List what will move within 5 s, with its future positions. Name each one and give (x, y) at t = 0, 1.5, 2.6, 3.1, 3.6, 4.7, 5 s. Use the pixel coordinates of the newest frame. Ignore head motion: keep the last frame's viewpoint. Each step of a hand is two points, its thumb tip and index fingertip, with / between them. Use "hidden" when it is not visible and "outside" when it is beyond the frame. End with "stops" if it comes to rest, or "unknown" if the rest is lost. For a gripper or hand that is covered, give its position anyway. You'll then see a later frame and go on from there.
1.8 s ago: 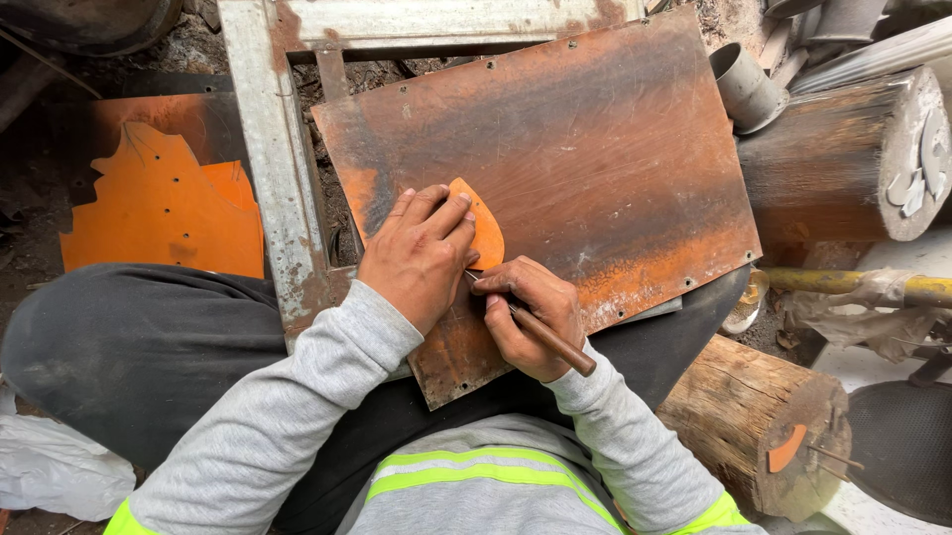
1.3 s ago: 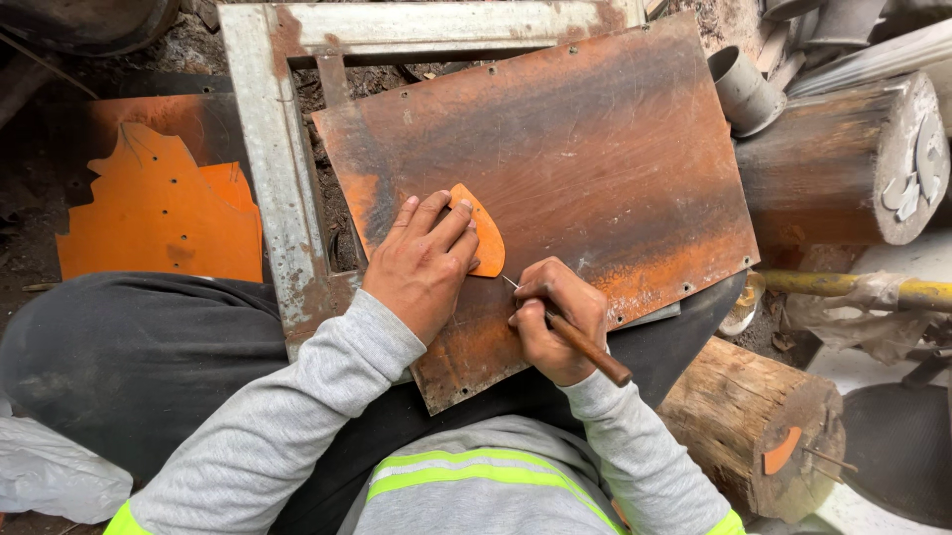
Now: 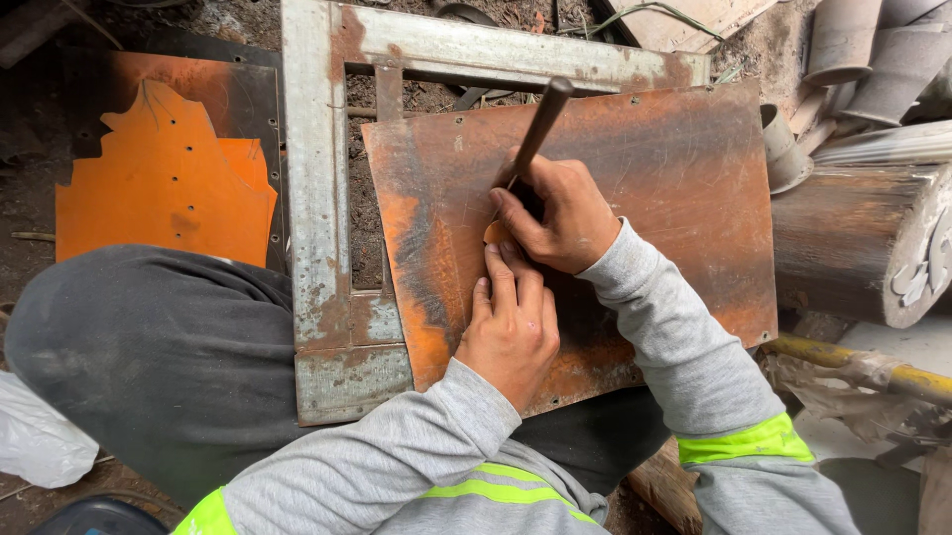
small curved orange template: (497, 236) (502, 255) (508, 247) (505, 247) (508, 250) (424, 318) (533, 288)
wooden-handled scribe: (533, 140) (525, 206) (554, 234) (538, 217) (538, 211) (689, 316) (701, 312)
left hand: (537, 313)/(517, 275) (560, 328)/(554, 309) (554, 311)/(551, 275) (556, 318)/(551, 291) (555, 325)/(550, 298) (421, 356)/(422, 319) (510, 282)/(545, 266)
right hand: (495, 199)/(500, 193) (500, 234)/(510, 231) (520, 250)/(524, 244) (508, 243)/(510, 242) (508, 239)/(516, 232) (686, 303)/(668, 288) (692, 299)/(673, 282)

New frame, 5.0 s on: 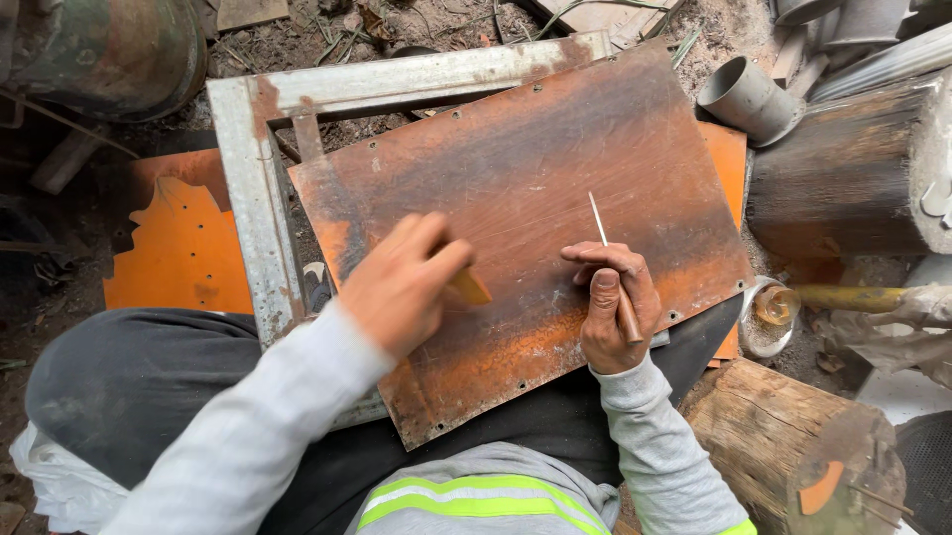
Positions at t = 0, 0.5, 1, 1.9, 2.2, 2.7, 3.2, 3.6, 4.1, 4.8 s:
small curved orange template: (467, 285) (485, 240) (485, 240) (474, 256) stops
wooden-handled scribe: (616, 278) (695, 223) (635, 301) (505, 279) stops
rusty rectangular metal sheet: (524, 241) (545, 231) (517, 254) (504, 259) stops
left hand: (428, 284)/(456, 261) (357, 166)/(364, 132) (346, 178)/(354, 145) (406, 245)/(434, 225) (405, 242)/(433, 224) (418, 246)/(432, 226) (402, 245)/(430, 227) stops
right hand: (600, 267)/(587, 253) (681, 201)/(679, 193) (618, 285)/(615, 270) (474, 303)/(469, 259) (472, 304)/(467, 260) (473, 309)/(466, 268) stops

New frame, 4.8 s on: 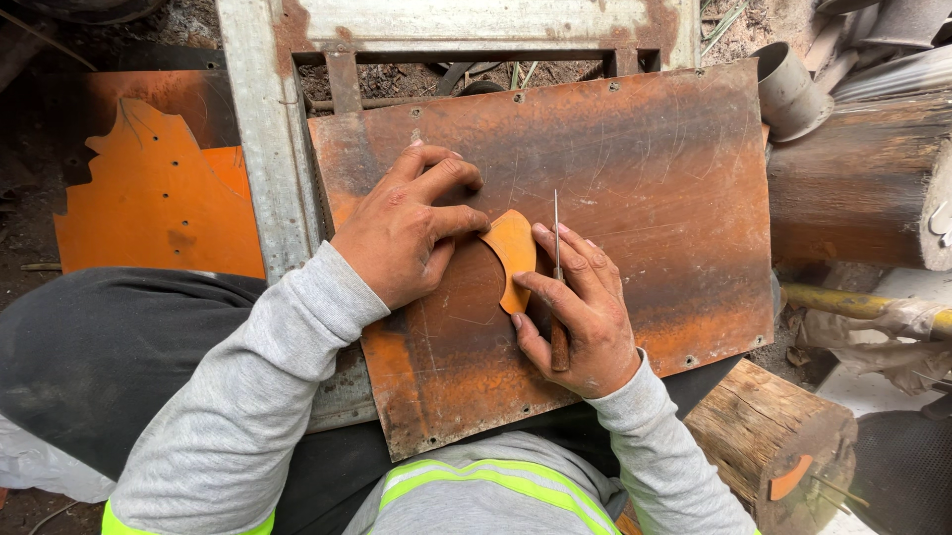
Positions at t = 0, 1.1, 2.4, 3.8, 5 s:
wooden-handled scribe: (558, 291) (555, 291) (639, 197) (602, 318) (564, 405)
left hand: (452, 239)/(484, 220) (457, 245)/(490, 207) (502, 305)/(505, 274) (506, 313)/(514, 259) (509, 295)/(503, 270)
right hand: (521, 317)/(520, 276) (520, 317)/(522, 273) (558, 191)/(551, 187) (570, 273)/(550, 267) (529, 360)/(521, 346)

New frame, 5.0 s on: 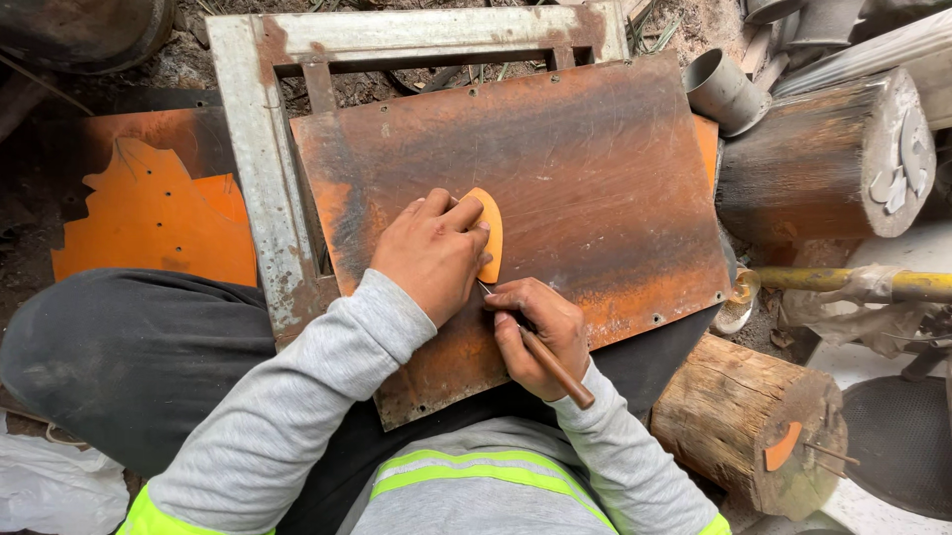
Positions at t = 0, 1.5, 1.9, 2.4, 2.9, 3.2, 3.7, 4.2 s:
small curved orange template: (488, 232) (464, 211) (446, 207) (451, 210) (470, 207) (478, 217) (472, 227) (462, 211)
wooden-handled scribe: (538, 349) (559, 160) (486, 127) (486, 129) (532, 121) (569, 119) (517, 199) (478, 193)
left hand: (482, 262)/(475, 241) (484, 279)/(472, 234) (487, 278)/(474, 236) (489, 276)/(476, 240) (490, 278)/(478, 234) (483, 282)/(479, 231) (479, 281)/(447, 176) (476, 284)/(441, 184)
right hand: (505, 313)/(495, 301) (499, 176)/(491, 177) (446, 168)/(449, 187) (447, 173)/(455, 183) (485, 153)/(487, 167) (516, 137)/(511, 152) (488, 228)/(489, 229) (463, 233)/(451, 213)

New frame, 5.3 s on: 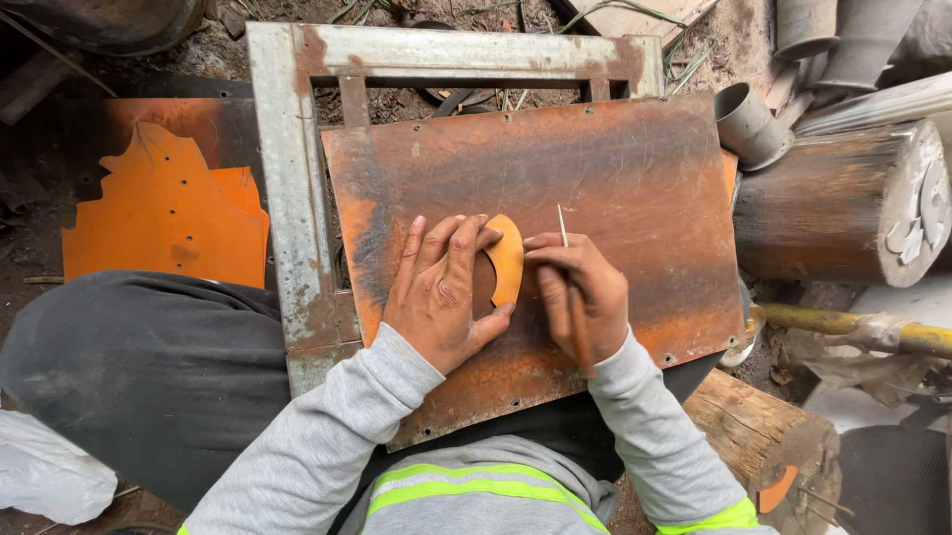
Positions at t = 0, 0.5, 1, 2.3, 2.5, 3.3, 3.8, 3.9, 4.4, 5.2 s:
small curved orange template: (507, 257) (510, 258) (508, 258) (507, 239) (507, 239) (504, 256) (505, 272) (480, 273) (399, 311) (453, 306)
wooden-handled scribe: (576, 305) (605, 310) (583, 279) (534, 312) (539, 316) (536, 336) (654, 312) (653, 316) (725, 292) (744, 319)
rusty rectangular metal sheet: (538, 263) (538, 263) (538, 263) (538, 263) (538, 263) (538, 263) (538, 263) (538, 263) (542, 252) (512, 257)
left hand: (507, 306)/(483, 217) (509, 307)/(484, 213) (508, 307)/(483, 215) (502, 320)/(485, 224) (502, 318)/(485, 224) (502, 303)/(482, 227) (518, 316)/(496, 227) (478, 311)/(467, 239) (392, 342)/(382, 301) (414, 296)/(435, 277)
right hand: (543, 264)/(537, 252) (572, 274)/(574, 247) (531, 268)/(535, 270) (492, 286)/(496, 269) (491, 287)/(494, 269) (498, 296)/(520, 311) (619, 274)/(608, 272) (619, 281)/(608, 277) (716, 248)/(704, 237) (737, 277)/(730, 262)

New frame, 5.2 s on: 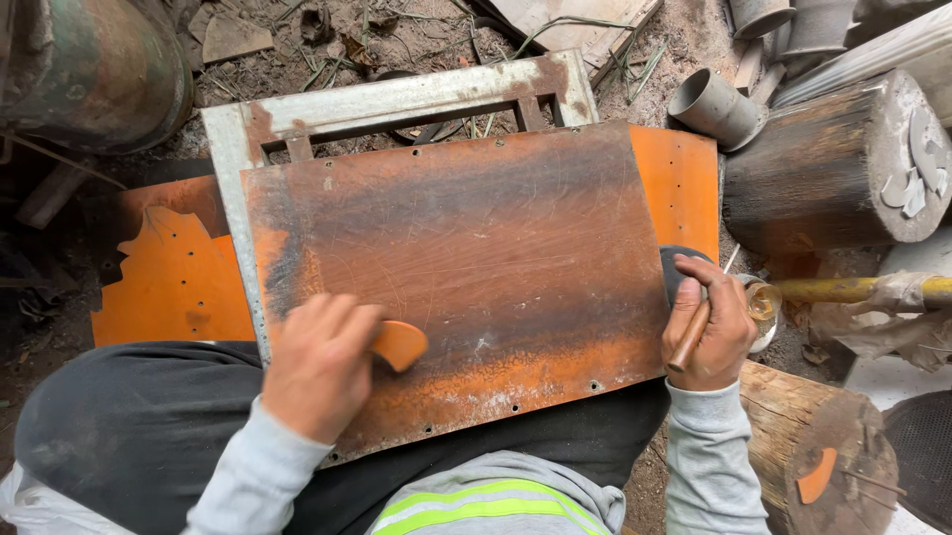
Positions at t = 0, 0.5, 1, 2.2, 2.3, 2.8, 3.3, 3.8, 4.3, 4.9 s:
small curved orange template: (397, 343) (462, 273) (455, 280) (443, 291) stops
wooden-handled scribe: (701, 318) (504, 332) (496, 334) (475, 342) (475, 343) (473, 341) (470, 342) (470, 342) (470, 341) hidden
rusty rectangular metal sheet: (464, 285) (467, 288) (451, 304) stops
left hand: (358, 339)/(374, 319) (304, 165)/(298, 146) (310, 233)/(314, 207) (376, 268)/(406, 236) (376, 267)/(406, 239) (375, 275)/(411, 253) (373, 278)/(410, 254) (372, 270)/(405, 242) (373, 275)/(409, 253) (374, 276)/(410, 252)
right hand: (686, 275)/(679, 261) (470, 322)/(472, 289) (465, 322)/(471, 299) (441, 337)/(442, 304) stops

